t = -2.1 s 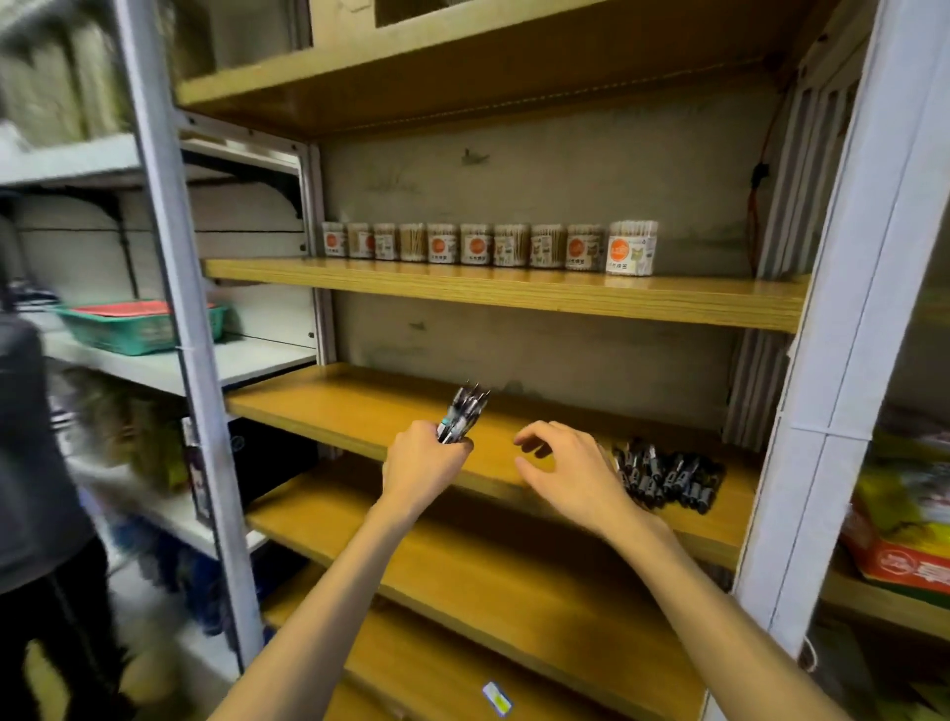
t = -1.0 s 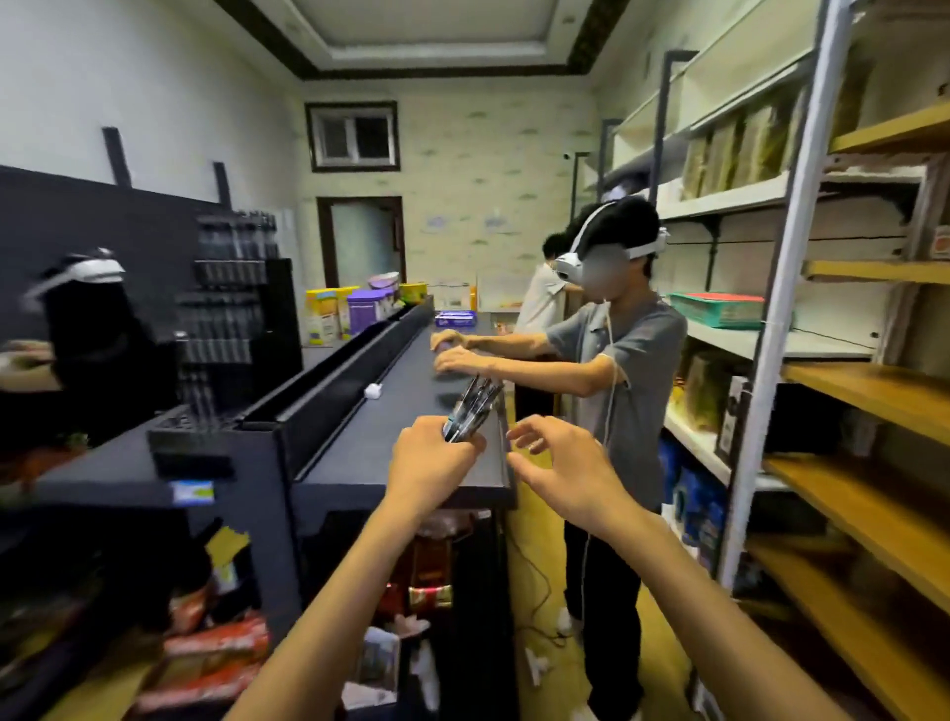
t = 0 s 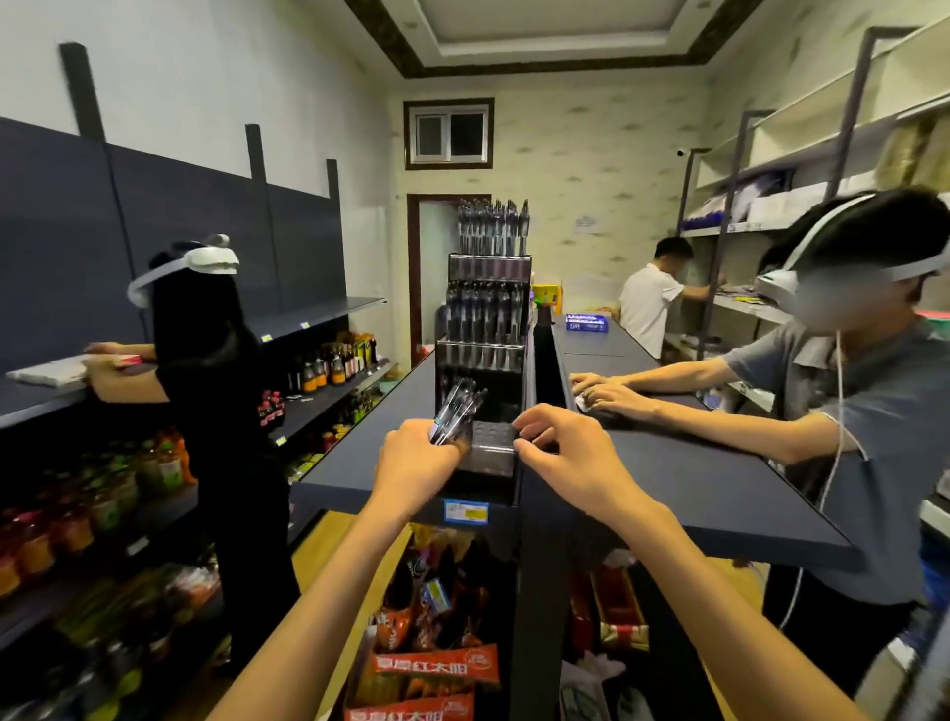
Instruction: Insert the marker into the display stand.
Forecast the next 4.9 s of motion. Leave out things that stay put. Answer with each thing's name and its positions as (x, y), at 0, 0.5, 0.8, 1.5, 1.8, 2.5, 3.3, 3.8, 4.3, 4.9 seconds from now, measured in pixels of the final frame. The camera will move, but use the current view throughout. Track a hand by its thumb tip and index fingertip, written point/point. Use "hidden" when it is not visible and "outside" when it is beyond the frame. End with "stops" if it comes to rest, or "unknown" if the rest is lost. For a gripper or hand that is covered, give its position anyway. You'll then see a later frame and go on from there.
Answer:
bunch of black markers: (456, 413) (453, 392) (458, 384) (439, 380) (430, 375) (441, 376) (453, 380) (449, 387) stops
black marker: hidden hidden hidden (480, 365) (482, 384) (479, 416) hidden hidden hidden hidden
black marker: hidden hidden hidden hidden hidden hidden hidden (488, 366) (499, 391) (486, 420)
left hand: (455, 444)/(439, 462) (452, 416)/(443, 428) (465, 393)/(449, 417) (440, 403)/(420, 415) (430, 394)/(406, 408) (442, 396)/(419, 408) (454, 398)/(444, 408) (460, 396)/(440, 417) (449, 398)/(426, 411) (443, 401)/(423, 411)
right hand: (512, 441)/(511, 428) (477, 400)/(473, 402) (448, 387)/(461, 397) (498, 345)/(504, 347) (485, 358)/(492, 358) (477, 392)/(493, 407) (459, 374)/(456, 384) (510, 350)/(506, 357) (503, 359)/(510, 365) (493, 389)/(507, 403)

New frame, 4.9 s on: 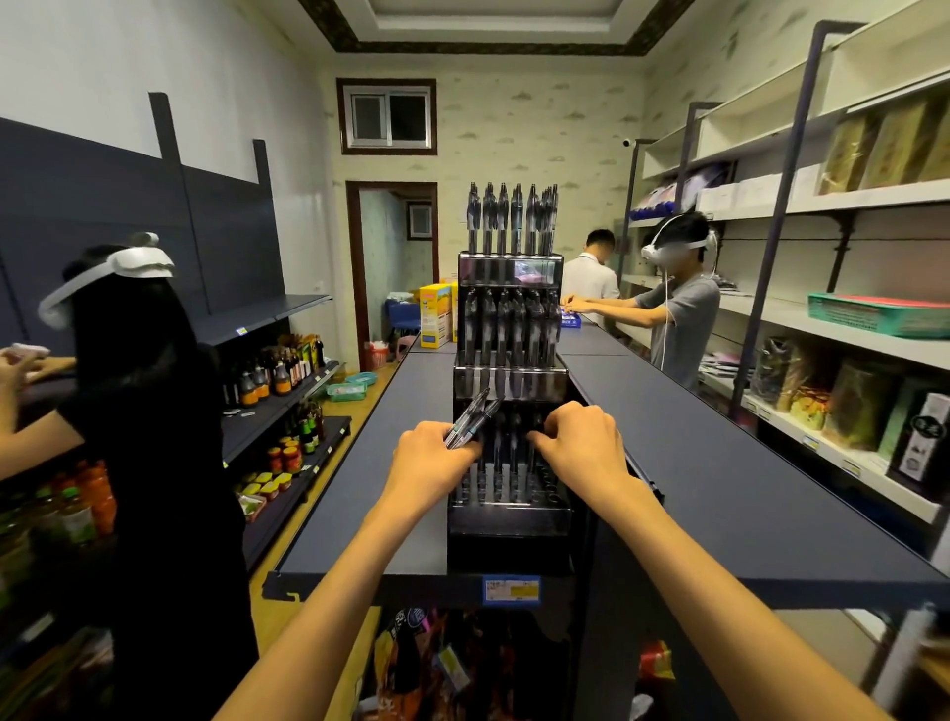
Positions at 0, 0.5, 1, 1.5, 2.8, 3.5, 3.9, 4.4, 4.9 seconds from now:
bunch of black markers: (471, 421) (487, 415) (492, 423) (481, 429) (466, 421) (461, 428) (425, 425) (425, 425) (427, 417)
black marker: hidden hidden hidden (532, 404) (546, 455) hidden hidden hidden hidden
black marker: hidden hidden hidden hidden hidden (482, 411) (491, 412) (466, 448) (463, 466)
left hand: (470, 445)/(450, 464) (496, 442)/(486, 460) (510, 439)/(494, 463) (486, 451)/(465, 472) (460, 442)/(445, 459) (461, 450)/(448, 464) (422, 454)/(401, 463) (414, 446)/(398, 459) (420, 436)/(401, 452)
right hand: (531, 425)/(548, 440) (501, 415)/(506, 408) (512, 410)/(505, 420) (557, 380)/(552, 396) (542, 415)/(555, 421) (492, 397)/(498, 402) (511, 378)/(508, 384) (467, 412)/(479, 414) (463, 424)/(473, 426)

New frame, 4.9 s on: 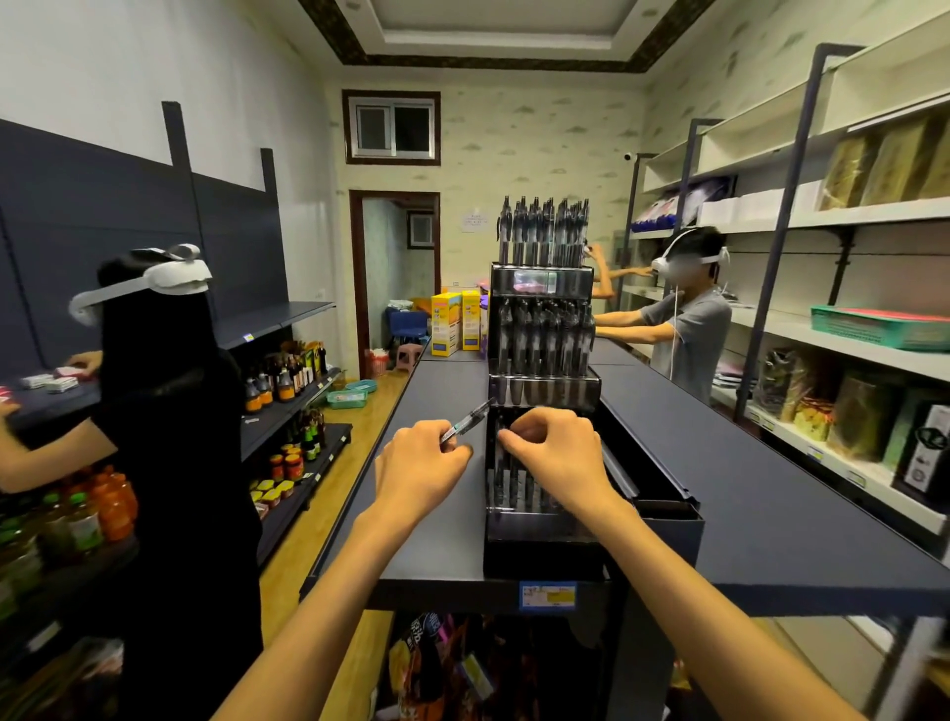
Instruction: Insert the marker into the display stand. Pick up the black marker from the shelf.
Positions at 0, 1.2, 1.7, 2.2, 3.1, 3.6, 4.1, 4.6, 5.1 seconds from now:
black marker: hidden (525, 443) (520, 471) hidden hidden hidden hidden hidden hidden
left hand: (458, 443)/(440, 458) (481, 465)/(475, 451) (496, 445)/(494, 436) (649, 463)/(654, 432) unknown
right hand: (500, 431)/(508, 433) (525, 408)/(532, 409) (516, 452)/(531, 461) (660, 479)/(661, 462) unknown

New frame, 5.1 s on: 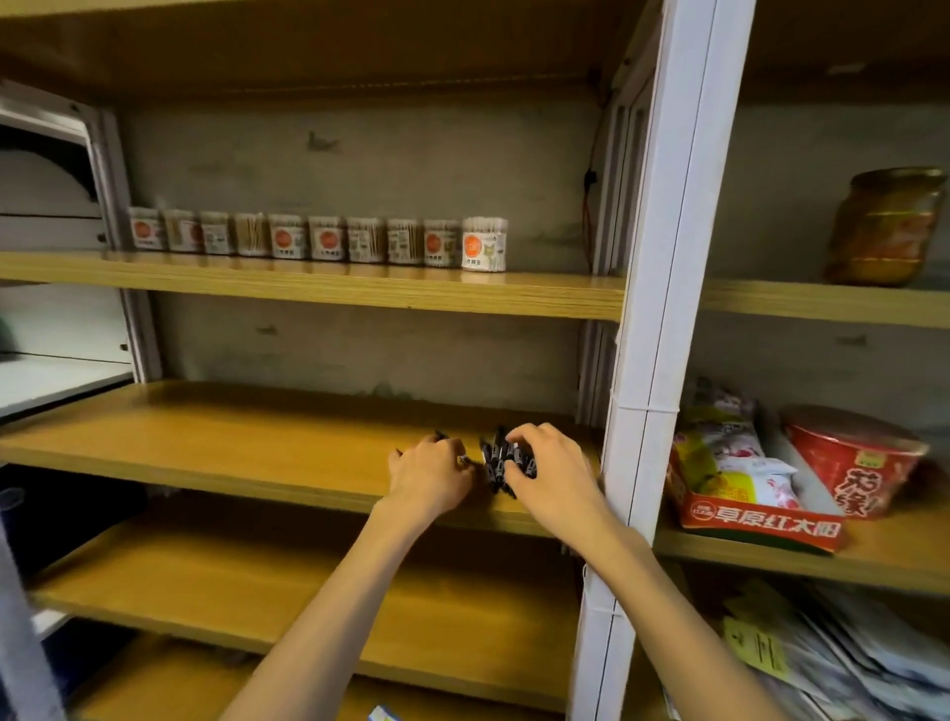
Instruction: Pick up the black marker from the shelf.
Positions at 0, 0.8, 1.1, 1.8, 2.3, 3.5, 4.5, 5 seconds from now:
bunch of black markers: (497, 459) (497, 459) (495, 454) (500, 426) (481, 435) (473, 429) (419, 400) (388, 413)
left hand: (476, 459)/(465, 450) (447, 438)/(432, 447) (493, 449)/(462, 458) (516, 417)/(489, 432) (495, 434)/(471, 435) (480, 444)/(454, 444) (444, 419)/(431, 434) (412, 434)/(402, 447)
right hand: (505, 458)/(503, 432) (518, 447)/(521, 425) (519, 440)/(523, 415) (521, 439)/(525, 415) (520, 441)/(524, 416) (516, 444)/(520, 422) (466, 446)/(463, 426) (436, 454)/(434, 431)

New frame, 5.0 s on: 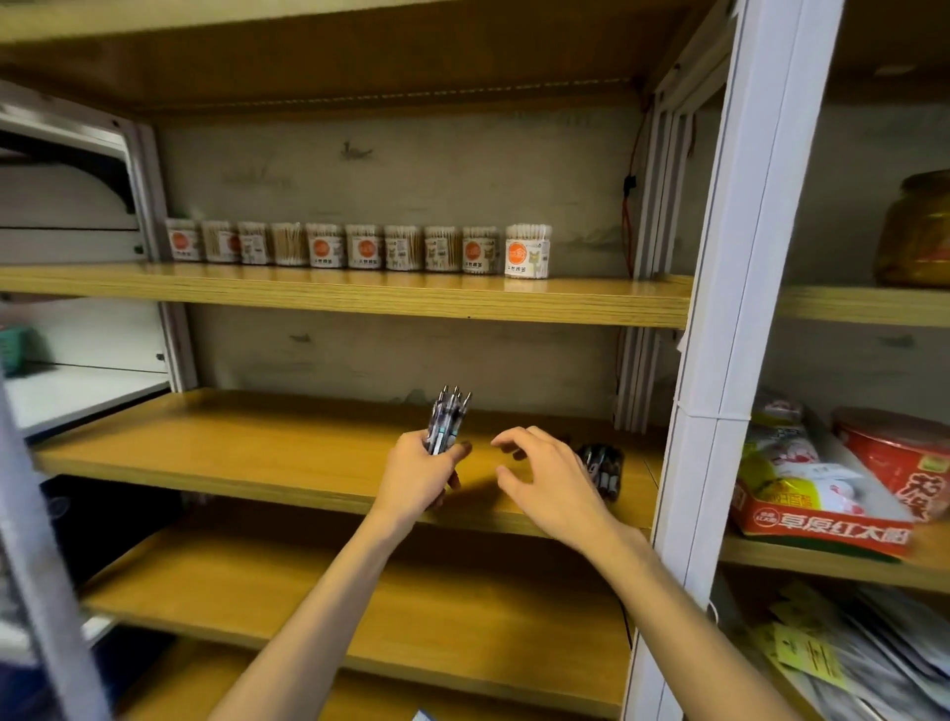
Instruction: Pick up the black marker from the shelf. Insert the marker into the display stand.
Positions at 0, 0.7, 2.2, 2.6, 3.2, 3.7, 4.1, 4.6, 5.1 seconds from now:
bunch of black markers: (445, 422) outside hidden hidden hidden hidden hidden hidden hidden
left hand: (465, 442)/(456, 456) outside unknown
right hand: (495, 463)/(490, 439) outside/(435, 697) unknown

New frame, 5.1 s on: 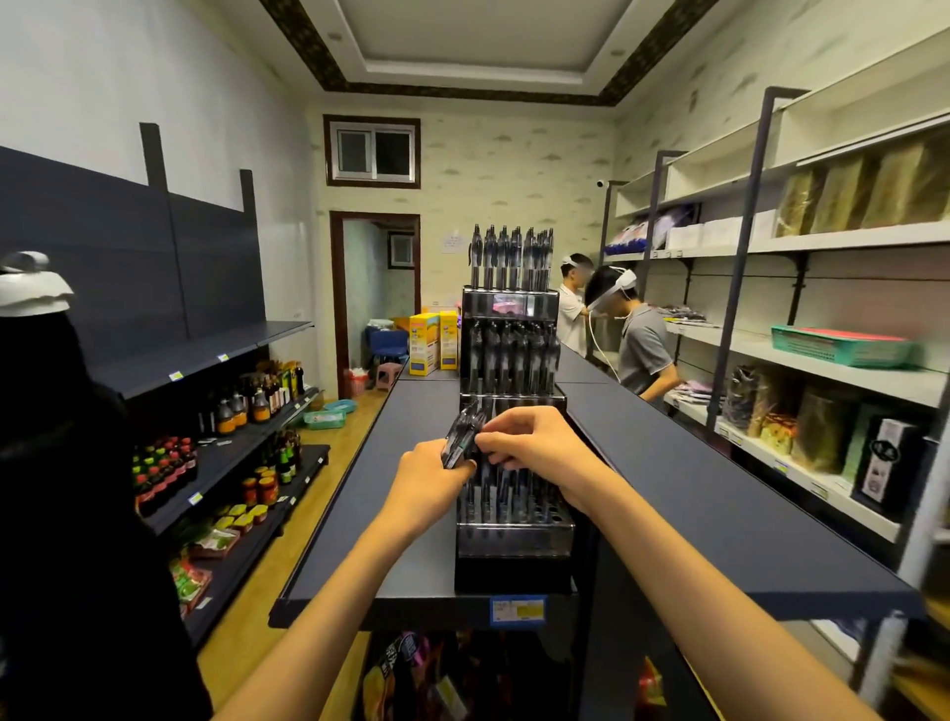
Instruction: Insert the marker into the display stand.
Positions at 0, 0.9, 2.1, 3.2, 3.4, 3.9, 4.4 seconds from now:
bunch of black markers: (462, 437) (452, 434) (478, 443) (472, 444) (477, 449) (483, 450) (497, 445)
black marker: hidden (539, 427) (521, 485) hidden hidden hidden hidden
black marker: hidden hidden hidden (553, 444) (549, 456) (538, 483) hidden
left hand: (466, 461)/(462, 474) (465, 457)/(444, 475) (483, 461)/(472, 480) (467, 478)/(453, 485) (471, 482)/(457, 489) (480, 484)/(464, 489) (501, 465)/(482, 459)
right hand: (476, 435)/(478, 431) (546, 402)/(552, 409) (515, 446)/(515, 452) (559, 412)/(564, 421) (551, 422)/(559, 429) (537, 460)/(554, 471) (501, 430)/(512, 450)

